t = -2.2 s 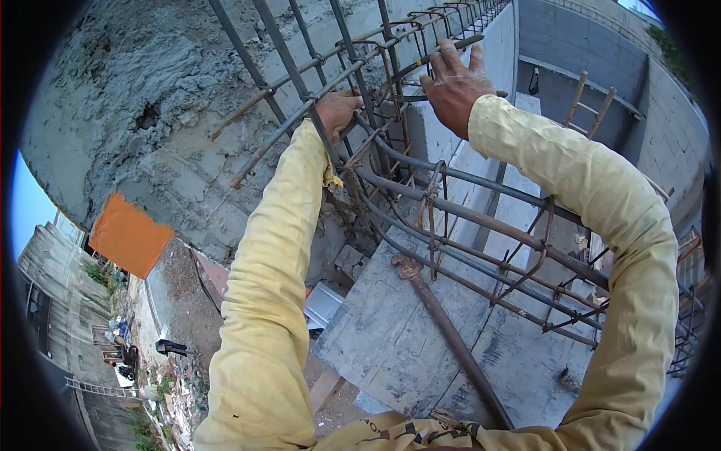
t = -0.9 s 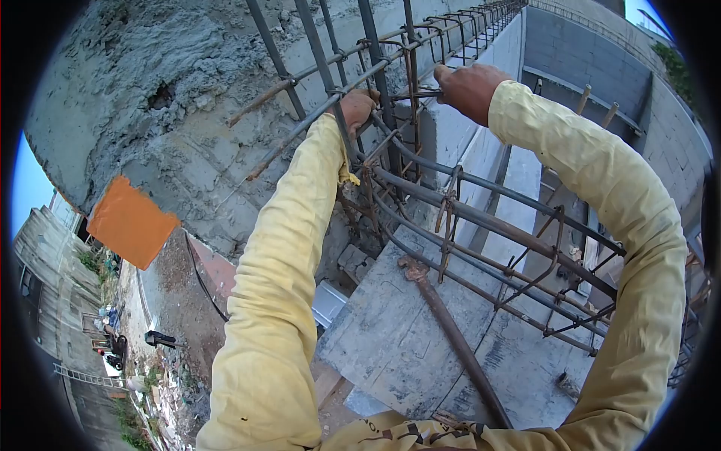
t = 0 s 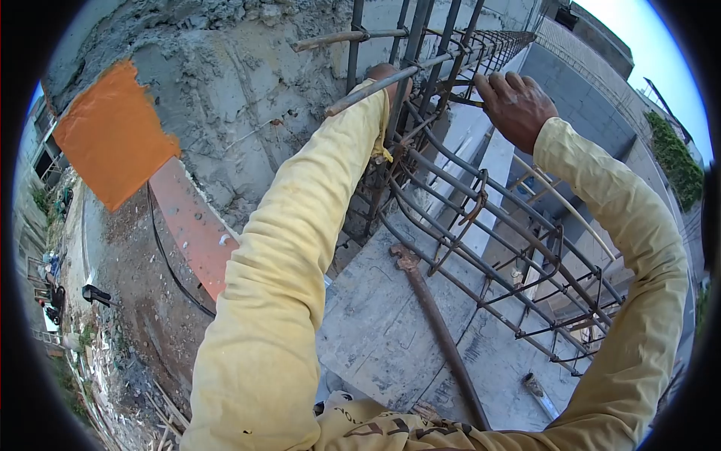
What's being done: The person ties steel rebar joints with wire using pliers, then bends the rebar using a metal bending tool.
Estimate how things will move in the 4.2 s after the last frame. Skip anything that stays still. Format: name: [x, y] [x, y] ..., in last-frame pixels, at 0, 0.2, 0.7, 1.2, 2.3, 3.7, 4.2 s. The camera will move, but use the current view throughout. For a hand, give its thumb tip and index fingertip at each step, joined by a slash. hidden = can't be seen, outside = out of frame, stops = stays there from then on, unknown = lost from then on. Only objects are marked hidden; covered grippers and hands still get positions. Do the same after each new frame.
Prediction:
long steel pliers with yellow bands: [473, 94] [471, 99] [479, 104] [481, 102] [477, 109] [480, 90] [479, 85]
left hand: [397, 88]/[405, 83] [406, 83]/[406, 85] [404, 79]/[404, 82] [400, 89]/[399, 89] [412, 88]/[409, 91] [401, 85]/[398, 87] [401, 84]/[396, 86]
right hand: [493, 99]/[481, 74] [482, 107]/[486, 103] [481, 126]/[499, 122] [488, 113]/[492, 92] [482, 108]/[490, 112] [501, 105]/[488, 90] [500, 90]/[495, 92]

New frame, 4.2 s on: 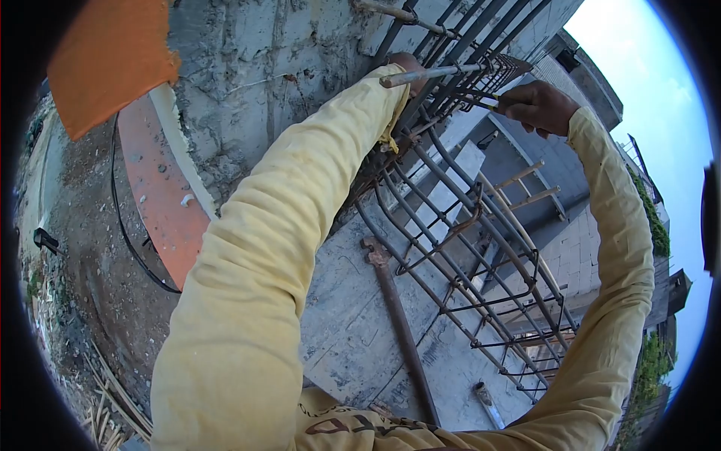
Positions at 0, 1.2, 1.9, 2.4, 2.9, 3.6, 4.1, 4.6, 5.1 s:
long steel pliers with yellow bands: [493, 103] [487, 110] [481, 107] [482, 103] [482, 116] [482, 124] [490, 128] [487, 125] [478, 124]
left hand: [408, 78]/[401, 79] [433, 83]/[423, 80] [429, 78]/[415, 83] [430, 85]/[419, 83] [423, 85]/[418, 82] [420, 73]/[408, 73] [423, 68]/[414, 75] [448, 59]/[457, 68] [434, 90]/[443, 84]
right hand: [512, 114]/[505, 114] [506, 139]/[491, 126] [512, 120]/[485, 117] [510, 118]/[487, 103] [488, 126]/[502, 133] [496, 161]/[495, 137] [501, 165]/[498, 135] [504, 165]/[502, 129] [496, 163]/[497, 130]

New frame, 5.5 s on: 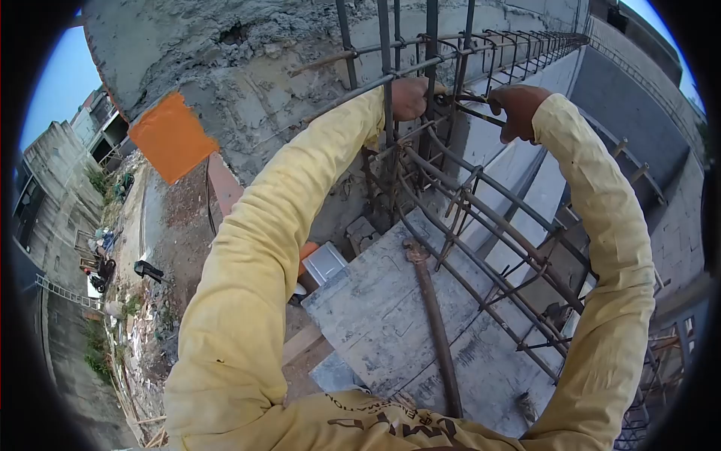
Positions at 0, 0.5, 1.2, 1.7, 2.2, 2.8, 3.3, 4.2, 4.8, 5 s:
left hand: [423, 103]/[445, 92] [424, 102]/[446, 83] [418, 104]/[417, 105] [411, 102]/[442, 81] [429, 103]/[433, 103] [421, 111]/[423, 107] [414, 107]/[413, 103] [414, 103]/[428, 92] stops
right hand: [512, 139]/[503, 111] [511, 139]/[504, 115] [494, 114]/[495, 104] [490, 110]/[489, 103] [491, 110]/[494, 104] [491, 103]/[495, 99] [494, 104]/[488, 102] [510, 132]/[494, 99] [514, 104]/[498, 78] [505, 113]/[503, 90]

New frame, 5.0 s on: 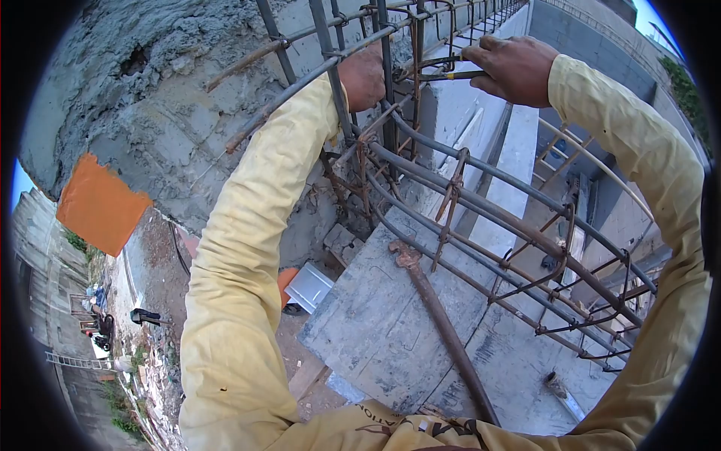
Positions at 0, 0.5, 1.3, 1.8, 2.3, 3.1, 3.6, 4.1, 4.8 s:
long steel pliers with yellow bands: [454, 68] [453, 68] [453, 69] [454, 77] [455, 76] [451, 74] [452, 87] [436, 73] [454, 75]
left hand: [367, 88]/[382, 77] [361, 89]/[374, 78] [370, 86]/[371, 85] [372, 90]/[380, 83] [338, 54]/[371, 64] [365, 355]/[361, 332] [368, 354]/[365, 337] [371, 352]/[367, 333] [371, 351]/[368, 332]
right hand: [480, 80]/[473, 54] [470, 62]/[484, 66] [471, 78]/[467, 49] [461, 79]/[494, 101] [479, 110]/[502, 101] [454, 80]/[481, 80] [473, 108]/[469, 99] [463, 96]/[454, 90] [490, 82]/[465, 52]

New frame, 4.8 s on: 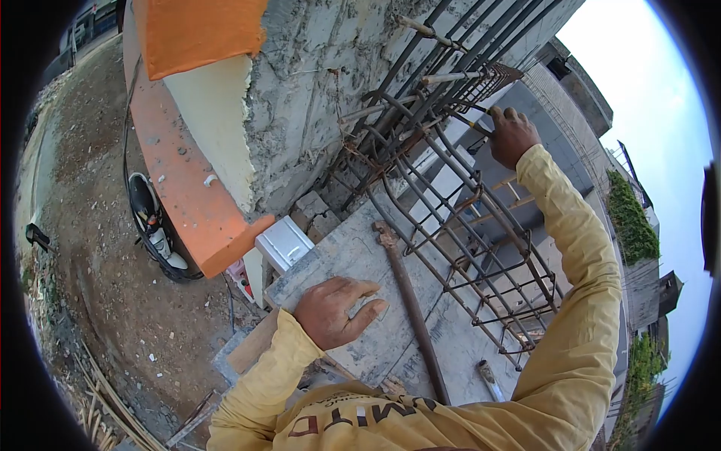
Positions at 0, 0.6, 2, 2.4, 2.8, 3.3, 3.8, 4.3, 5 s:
right hand: [502, 138]/[496, 111] [485, 134]/[498, 119] [495, 142]/[491, 140] [490, 115]/[485, 124] [488, 118]/[483, 125] [491, 153]/[486, 128] [498, 122]/[498, 92] [502, 115]/[507, 114] [496, 131]/[494, 129]

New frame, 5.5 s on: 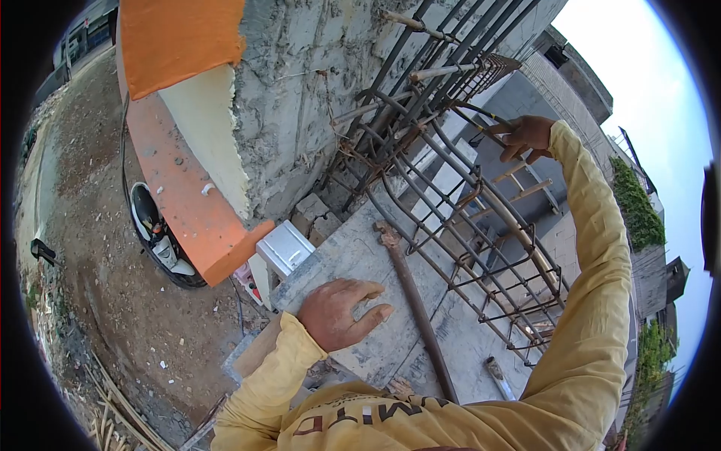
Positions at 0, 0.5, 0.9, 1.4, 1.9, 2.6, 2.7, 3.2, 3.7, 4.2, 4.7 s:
long steel pliers with yellow bands: [489, 124] [519, 133] [576, 206] [501, 343] [480, 362] stops
left hand: [386, 312]/[378, 291] [390, 308]/[379, 288] [391, 301]/[379, 288] [375, 291]/[367, 281] [375, 288]/[367, 277] [394, 280]/[392, 262] [408, 287]/[407, 265] [563, 373]/[575, 355] [517, 437]/[530, 423] [520, 426]/[531, 418] [519, 431]/[531, 419]
right hand: [508, 141]/[494, 132] [540, 155]/[527, 137] [603, 247]/[597, 227] [525, 368]/[527, 350] [511, 394]/[518, 374] [526, 405]/[525, 404] [527, 404]/[524, 404] [546, 421]/[550, 414] outside outside outside

